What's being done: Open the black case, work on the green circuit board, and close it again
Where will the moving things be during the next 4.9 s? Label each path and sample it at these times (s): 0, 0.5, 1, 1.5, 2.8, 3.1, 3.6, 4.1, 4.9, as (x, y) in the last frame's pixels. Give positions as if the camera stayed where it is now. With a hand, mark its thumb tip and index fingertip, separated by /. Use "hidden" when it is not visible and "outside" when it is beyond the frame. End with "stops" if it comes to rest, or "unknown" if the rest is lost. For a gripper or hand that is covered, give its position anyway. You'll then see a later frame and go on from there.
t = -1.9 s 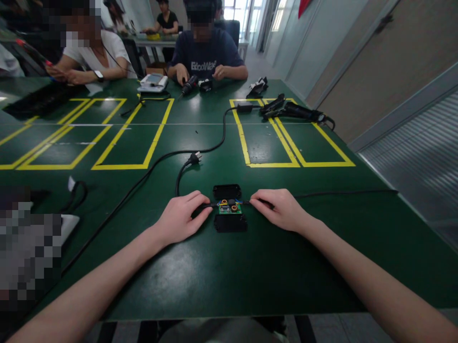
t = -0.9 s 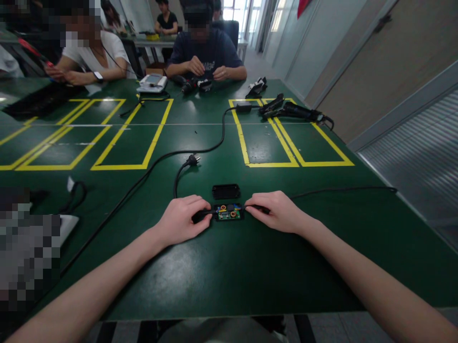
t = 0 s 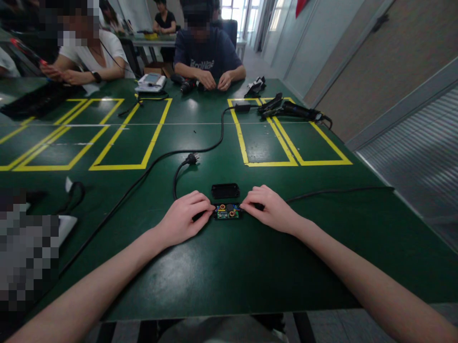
black case top half: (225, 191) (225, 191) (228, 197) (229, 199) (228, 215) (229, 213) (227, 211) (229, 213) (230, 216)
left hand: (211, 211)/(214, 215) (213, 209)/(214, 193) (215, 222)/(220, 201) (214, 222)/(222, 194) (216, 223)/(223, 210) (217, 223)/(222, 214) (214, 221)/(218, 213) (218, 220)/(218, 214) (223, 224)/(227, 209)
right hand: (240, 206)/(247, 213) (242, 199)/(241, 196) (240, 202)/(236, 202) (239, 202)/(236, 193) (239, 229)/(237, 218) (237, 225)/(236, 217) (233, 226)/(228, 213) (233, 222)/(228, 211) (231, 226)/(225, 212)

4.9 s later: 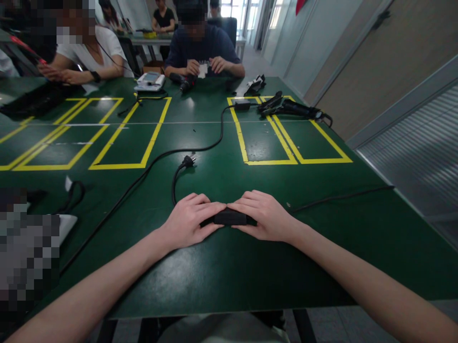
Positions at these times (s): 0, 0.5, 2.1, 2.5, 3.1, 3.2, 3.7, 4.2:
black case top half: (230, 214) (227, 213) (340, 142) (340, 151) (339, 160) (337, 161) (340, 156) hidden
black case bottom half: (230, 222) (228, 221) (339, 149) (338, 158) (337, 165) (335, 166) (327, 167) (327, 167)
right hand: (231, 224)/(225, 211) (237, 219)/(225, 208) (324, 145)/(336, 138) unknown

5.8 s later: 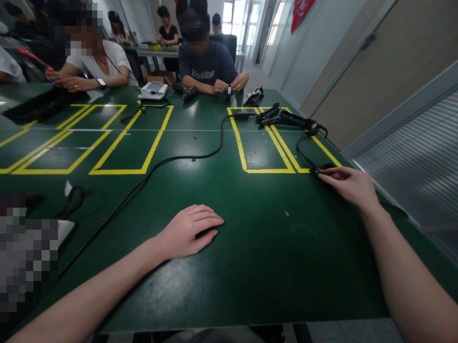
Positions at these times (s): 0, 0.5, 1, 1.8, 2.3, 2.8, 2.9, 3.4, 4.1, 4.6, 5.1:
green circuit board with power cord: (326, 171) (338, 170) (315, 175) (228, 232) (225, 232) (224, 229) (224, 228) (223, 222) stops
black case bottom half: (323, 177) (323, 177) (306, 179) (224, 241) stops
left hand: (217, 230)/(226, 225) (217, 230)/(226, 227) (217, 231)/(225, 227) (222, 248)/(221, 228) (223, 245)/(225, 215) (213, 226)/(217, 219) (213, 225)/(216, 220) (213, 220)/(216, 213) (214, 227)/(214, 213) stops
right hand: (316, 174)/(322, 174) (330, 171)/(338, 166) (299, 177)/(305, 175) (225, 241)/(220, 226) (220, 238)/(218, 225) (226, 235)/(222, 221) (226, 234)/(222, 222) (224, 227)/(220, 212) (231, 228)/(229, 211) (231, 225)/(230, 213) (230, 229)/(230, 214)

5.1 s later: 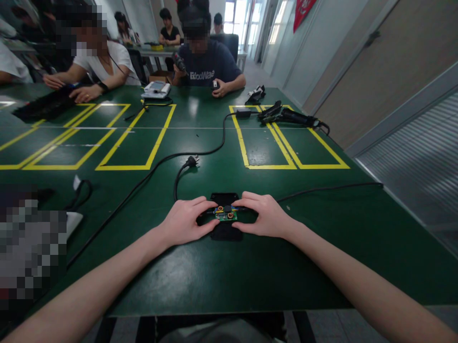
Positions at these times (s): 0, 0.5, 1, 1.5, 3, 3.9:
left hand: (216, 218)/(217, 208) (216, 217)/(218, 207) (216, 218)/(218, 208) (216, 217)/(218, 207) (208, 212)/(211, 211) (207, 217)/(210, 216)
right hand: (232, 223)/(232, 208) (232, 218)/(232, 208) (233, 219)/(232, 211) (232, 217)/(230, 208) (243, 209)/(243, 212) (242, 209)/(246, 217)

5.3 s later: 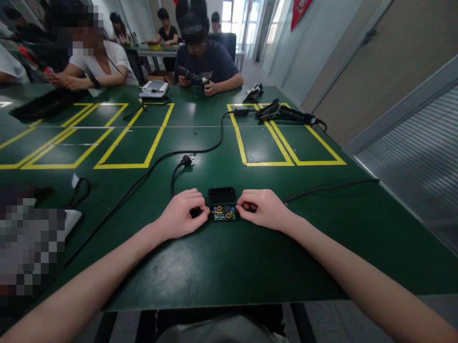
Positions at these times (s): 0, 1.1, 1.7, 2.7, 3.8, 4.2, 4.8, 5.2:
black case top half: (223, 194) (223, 194) (224, 200) (225, 203) (226, 213) stops
left hand: (208, 209)/(200, 219) (207, 210)/(210, 199) (207, 211)/(210, 206) (208, 213)/(214, 201) (212, 222)/(214, 215) (212, 220)/(216, 211) (215, 218)/(214, 214) (221, 221)/(222, 207)
right hand: (239, 207)/(242, 212) (237, 205)/(239, 202) (234, 201)/(231, 196) (235, 202)/(234, 202) (235, 204)/(235, 209) (229, 221)/(222, 208) stops

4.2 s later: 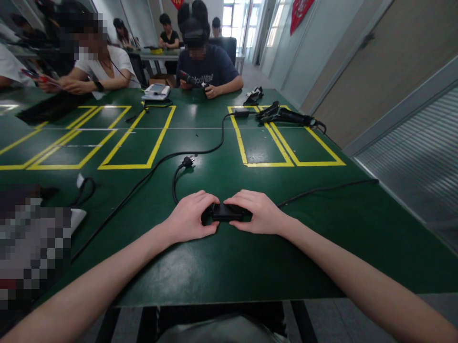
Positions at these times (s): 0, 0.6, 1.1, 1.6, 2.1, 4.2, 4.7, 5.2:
black case top half: (228, 210) (228, 211) (228, 211) (228, 209) (225, 208) (349, 158) (336, 166) (342, 164)
black case bottom half: (228, 218) (228, 219) (228, 219) (228, 218) (225, 217) (346, 163) (332, 170) (327, 173)
left hand: (214, 220)/(217, 210) (216, 218)/(216, 214) (223, 220)/(224, 207) (228, 221)/(222, 205) (227, 219)/(218, 209) (219, 221)/(227, 214) stops
right hand: (230, 220)/(224, 208) (229, 221)/(226, 210) (228, 223)/(225, 210) (231, 217)/(224, 204) (228, 221)/(222, 202) (328, 163)/(337, 165) (326, 165)/(330, 165) (337, 166)/(339, 166)

